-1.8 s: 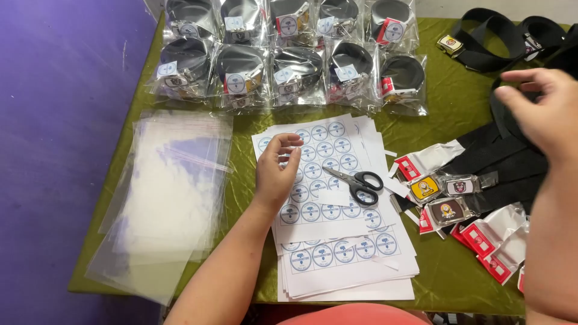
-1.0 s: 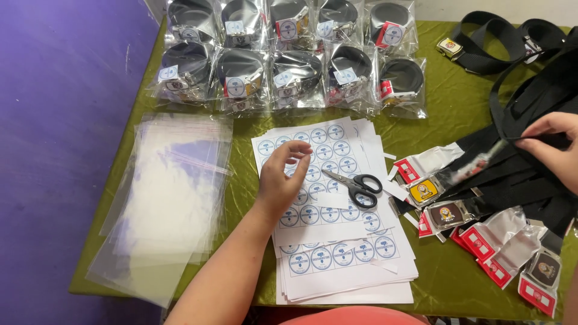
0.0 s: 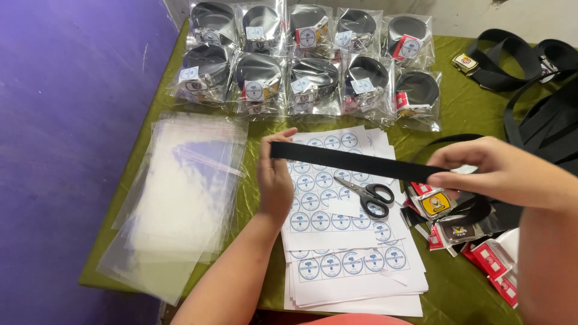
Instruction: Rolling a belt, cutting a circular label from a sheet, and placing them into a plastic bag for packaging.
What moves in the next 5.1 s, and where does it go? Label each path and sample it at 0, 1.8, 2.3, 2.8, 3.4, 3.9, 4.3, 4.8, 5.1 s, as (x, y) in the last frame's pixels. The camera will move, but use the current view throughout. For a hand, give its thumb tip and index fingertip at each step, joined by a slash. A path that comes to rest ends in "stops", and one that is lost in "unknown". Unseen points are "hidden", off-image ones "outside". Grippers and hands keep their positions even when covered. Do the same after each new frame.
black webbing belt with silver buckle: (397, 169) (331, 170) (328, 178) (328, 178) (352, 167) (327, 165) (309, 155) stops
right hand: (430, 181)/(437, 192) (379, 197)/(396, 196) (377, 200)/(394, 199) (378, 201)/(394, 199) (418, 184)/(433, 201) (395, 179)/(401, 192) (421, 165)/(417, 169) (404, 176)/(406, 166) (397, 178)/(400, 159)

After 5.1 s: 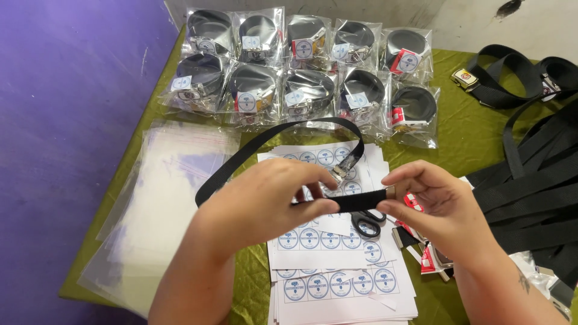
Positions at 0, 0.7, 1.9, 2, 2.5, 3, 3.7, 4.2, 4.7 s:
black webbing belt with silver buckle: (289, 176) (299, 207) (352, 182) (351, 181) (366, 177) (369, 172) (382, 178) (376, 194) (365, 209)
left hand: (333, 205)/(330, 193) (370, 218)/(361, 218) (363, 223)/(362, 217) (360, 217)/(365, 209) (382, 207)/(394, 185) (385, 193)/(371, 182) (386, 202)/(383, 186) (383, 201)/(377, 197) (376, 214)/(375, 211)
right hand: (382, 206)/(386, 186) (407, 185)/(397, 178) (425, 158)/(430, 155) (432, 154)/(433, 154) (392, 182)/(396, 190) (399, 190)/(406, 171) (412, 178)/(409, 177) (417, 174)/(418, 154) (390, 220)/(383, 184)

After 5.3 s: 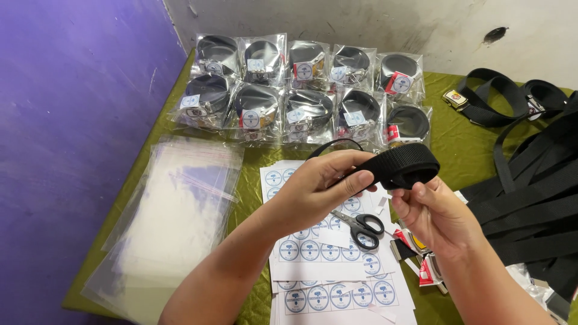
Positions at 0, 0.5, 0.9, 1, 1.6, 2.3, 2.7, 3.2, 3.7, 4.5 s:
black webbing belt with silver buckle: (397, 167) (360, 196) (367, 200) (370, 198) (398, 175) (368, 186) (400, 170) (374, 182) (381, 184) (380, 193)
left hand: (369, 177)/(385, 169) (366, 206)/(364, 176) (374, 212)/(373, 175) (375, 209)/(375, 176) (380, 198)/(386, 157) (368, 201)/(377, 163) (379, 201)/(385, 150) (367, 196)/(374, 167) (378, 200)/(382, 161) (369, 209)/(381, 178)
right hand: (416, 186)/(401, 172) (376, 212)/(374, 179) (380, 220)/(374, 192) (385, 215)/(382, 187) (432, 193)/(426, 165) (389, 203)/(391, 178) (417, 190)/(404, 164) (392, 199)/(391, 170) (407, 198)/(408, 171) (388, 209)/(387, 176)

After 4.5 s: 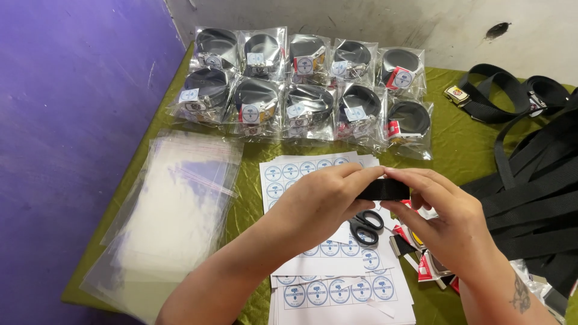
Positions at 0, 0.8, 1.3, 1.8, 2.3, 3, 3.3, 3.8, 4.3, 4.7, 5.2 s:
black webbing belt with silver buckle: (381, 189) (386, 174) (373, 188) (403, 176) (366, 165) (354, 165) (349, 184) (346, 180) stops
clear plastic bag: hidden hidden hidden hidden hidden hidden hidden hidden (178, 204) (222, 211) (279, 204)
left hand: (370, 205)/(382, 174) (377, 199)/(383, 160) (366, 203)/(370, 176) (370, 193)/(389, 167) (368, 175)/(362, 161) (349, 186)/(345, 179) (337, 197)/(339, 187) (293, 174)/(294, 154) (194, 190)/(177, 176) (248, 207)/(250, 180) (338, 218)/(314, 184)
right hand: (389, 205)/(388, 171) (401, 194)/(395, 173) (389, 200)/(390, 176) (435, 171)/(406, 162) (403, 174)/(394, 151) (365, 191)/(373, 152) (352, 203)/(347, 180) (348, 205)/(344, 185) stops

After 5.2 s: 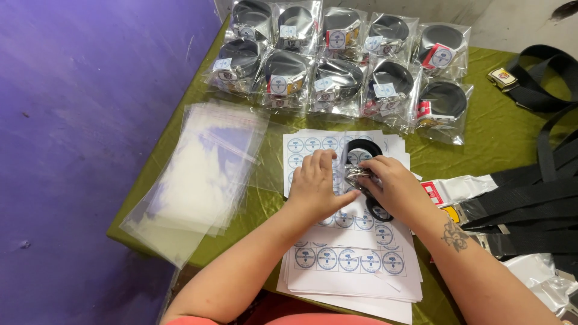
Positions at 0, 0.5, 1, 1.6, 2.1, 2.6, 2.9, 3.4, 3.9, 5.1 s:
black webbing belt with silver buckle: (363, 158) (361, 156) (359, 155) (361, 154) (353, 159) (342, 168) (342, 169) (345, 167) (330, 172) (356, 145)
clear plastic bag: (298, 172) (292, 170) (291, 169) (258, 112) (290, 129) (273, 137) (257, 117) (259, 70) (295, 110) (352, 151)
left hand: (354, 190)/(333, 156) (308, 171)/(319, 163) (323, 186)/(318, 160) (258, 122)/(276, 104) (292, 146)/(304, 142) (257, 131)/(260, 121) (225, 116)/(236, 95) (268, 120)/(285, 99) (304, 151)/(321, 133) (364, 214)/(356, 182)
right hand: (363, 179)/(362, 164) (363, 179)/(363, 164) (361, 177)/(360, 163) (362, 177)/(363, 163) (355, 181)/(354, 168) (345, 189)/(343, 175) (345, 191)/(343, 178) (348, 191)/(345, 179) (339, 195)/(334, 183) (354, 178)/(355, 158)

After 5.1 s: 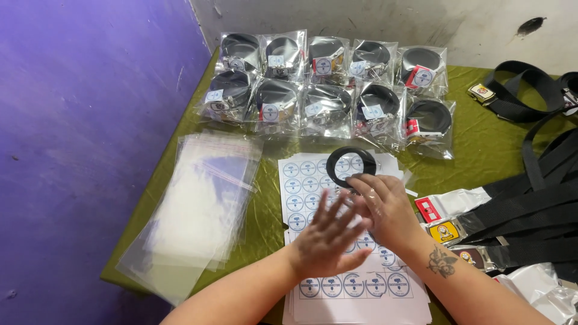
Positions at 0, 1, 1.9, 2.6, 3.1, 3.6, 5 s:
black webbing belt with silver buckle: (350, 169) (343, 174) (335, 182) (334, 175) (341, 175) (340, 179) (325, 193)
clear plastic bag: (348, 176) (351, 189) (352, 194) (356, 196) (377, 207) (371, 205) (358, 216)
left hand: (365, 239)/(355, 210) (351, 209)/(348, 187) (291, 181)/(325, 177) (286, 177)/(321, 171) (347, 203)/(349, 194) (301, 170)/(299, 159) (338, 218)/(326, 170)
right hand: (352, 201)/(351, 182) (344, 202)/(342, 186) (336, 211)/(333, 190) (336, 209)/(336, 188) (344, 203)/(343, 187) (348, 204)/(342, 185) (334, 222)/(326, 203)

